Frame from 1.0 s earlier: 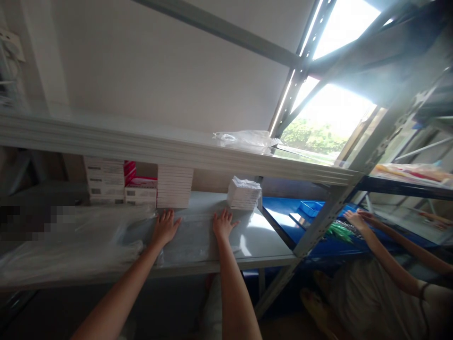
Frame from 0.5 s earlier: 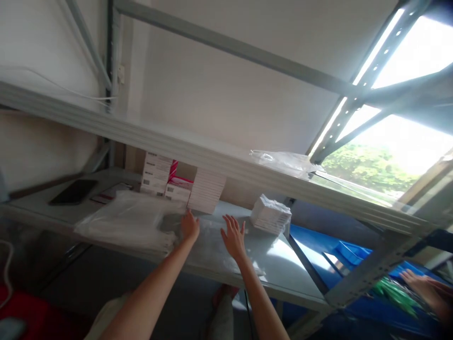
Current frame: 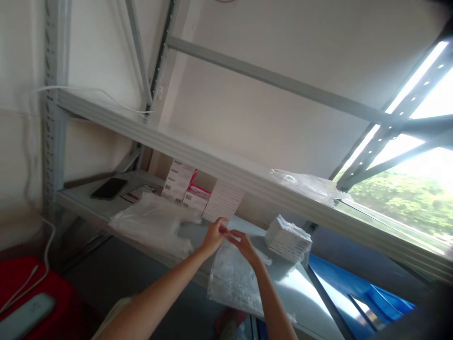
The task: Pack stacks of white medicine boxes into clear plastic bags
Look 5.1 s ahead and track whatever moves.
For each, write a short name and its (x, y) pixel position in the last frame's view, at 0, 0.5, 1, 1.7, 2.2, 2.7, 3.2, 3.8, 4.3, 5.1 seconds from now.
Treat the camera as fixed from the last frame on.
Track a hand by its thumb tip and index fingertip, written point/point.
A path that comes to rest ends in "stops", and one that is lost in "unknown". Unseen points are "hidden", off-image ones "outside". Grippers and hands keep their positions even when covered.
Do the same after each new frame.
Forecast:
clear plastic bag: (237, 276) (216, 255) (154, 223) (150, 225) (153, 222) (151, 217) (153, 225) (158, 226) (161, 221) (163, 222)
left hand: (228, 235)/(229, 221) (187, 252)/(188, 259) (126, 221)/(130, 230) (124, 227)/(127, 241) (127, 225)/(129, 237) (123, 209)/(124, 204) (151, 212)/(151, 201) (151, 215)/(152, 205) (145, 217)/(151, 209) (148, 212)/(150, 203)
right hand: (227, 236)/(225, 235) (213, 206)/(212, 210) (153, 186)/(154, 188) (147, 193)/(147, 194) (149, 191)/(150, 190) (149, 188)/(151, 181) (151, 206)/(156, 197) (181, 217)/(187, 209) (136, 219)/(144, 205) (182, 245)/(187, 231)

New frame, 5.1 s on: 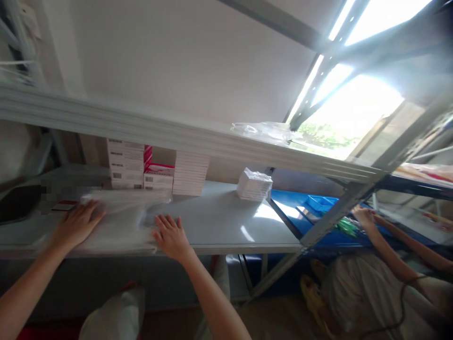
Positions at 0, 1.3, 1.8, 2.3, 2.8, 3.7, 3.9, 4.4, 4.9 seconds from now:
clear plastic bag: (256, 179) (255, 187) (256, 188) (258, 181) (216, 214) (212, 213) (212, 213) (215, 212) (212, 216)
stack of white and blue medicine boxes: (255, 183) (257, 188) (259, 187) (264, 182) (222, 220) (214, 223) stops
right hand: (153, 234)/(155, 217) (269, 174)/(266, 171) (269, 175)/(266, 173) (269, 171)/(263, 168) (229, 199)/(224, 198) (226, 202)/(225, 202) (229, 206)/(229, 205) (252, 211)/(251, 199) (220, 213)/(222, 214)

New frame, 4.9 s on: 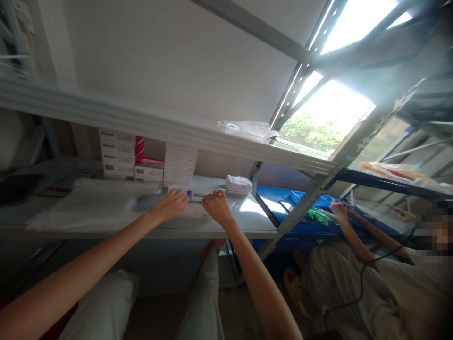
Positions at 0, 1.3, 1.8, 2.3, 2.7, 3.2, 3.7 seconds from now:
clear plastic bag: (197, 203) (198, 208) (199, 204) (197, 206) (196, 215) (198, 209) (198, 209)
right hand: (204, 200)/(206, 202) (219, 203)/(213, 198) (214, 196)/(209, 196) (214, 205)/(208, 204) (214, 227)/(211, 215) (220, 199)/(228, 188) unknown

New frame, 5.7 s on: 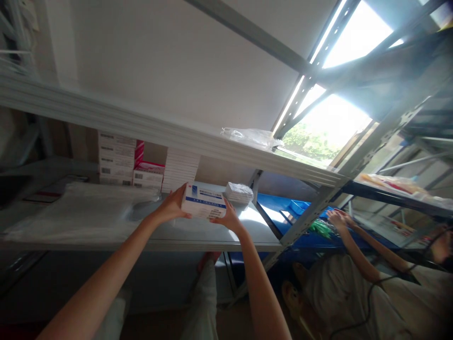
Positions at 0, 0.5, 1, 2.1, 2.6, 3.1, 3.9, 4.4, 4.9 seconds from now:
clear plastic bag: (207, 221) (207, 221) (207, 221) (207, 221) (207, 221) (207, 221) (204, 228) (198, 233) (204, 243)
stack of white and blue medicine boxes: (204, 202) (206, 201) (217, 189) (208, 186) stops
left hand: (190, 217)/(192, 186) (192, 216)/(191, 183) (205, 200)/(204, 176) unknown
right hand: (211, 221)/(217, 197) (213, 221)/(219, 195) (227, 202)/(225, 184) (214, 196)/(214, 185) (210, 196)/(211, 187) (229, 205)/(230, 196) (228, 216)/(229, 214) (203, 211)/(194, 213) (208, 210)/(202, 214)

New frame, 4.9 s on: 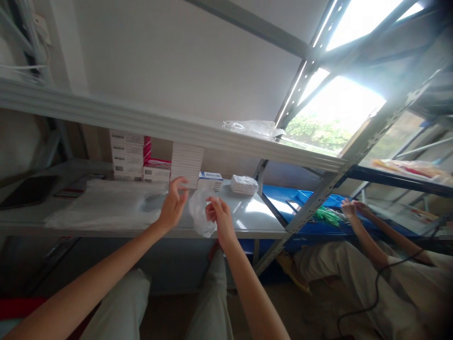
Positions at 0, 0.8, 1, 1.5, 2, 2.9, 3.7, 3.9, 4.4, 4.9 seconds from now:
clear plastic bag: (202, 210) (209, 217) (210, 219) (205, 209) (201, 201) (193, 199) (192, 201) stops
left hand: (186, 192)/(186, 183) (195, 221)/(191, 223) (188, 213)/(185, 216) (172, 192)/(172, 188) unknown
right hand: (211, 198)/(207, 203) (224, 199)/(221, 201) (228, 199)/(225, 201) (250, 192)/(251, 195) (257, 187)/(254, 188) (217, 198)/(221, 195) (194, 214)/(189, 215) (193, 215)/(188, 216) (191, 217)/(187, 217) (190, 218)/(188, 220)

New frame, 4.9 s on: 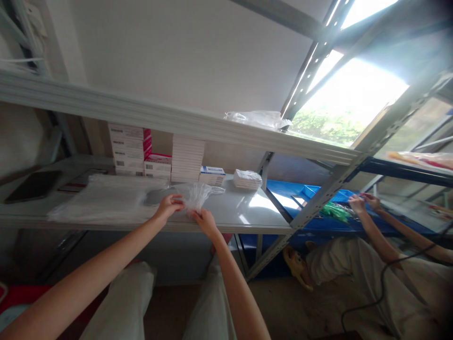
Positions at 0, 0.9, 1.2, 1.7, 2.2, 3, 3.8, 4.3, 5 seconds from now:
clear plastic bag: (195, 196) (201, 204) (203, 205) (204, 205) (205, 209) (201, 221) (196, 224) (194, 224) (199, 223)
left hand: (186, 207)/(182, 198) (165, 215)/(173, 210) (171, 216)/(176, 214) (172, 218)/(178, 215) (181, 229)/(187, 223) (178, 235)/(179, 234) (186, 212)/(183, 215) (176, 206)/(174, 209) (183, 203)/(180, 208)
right hand: (191, 212)/(189, 214) (234, 212)/(231, 211) (234, 219)/(236, 217) (235, 216)/(233, 213) (199, 190)/(199, 186) (187, 193)/(189, 193) (183, 193)/(188, 192) (185, 189)/(189, 190) (189, 190)/(192, 191)

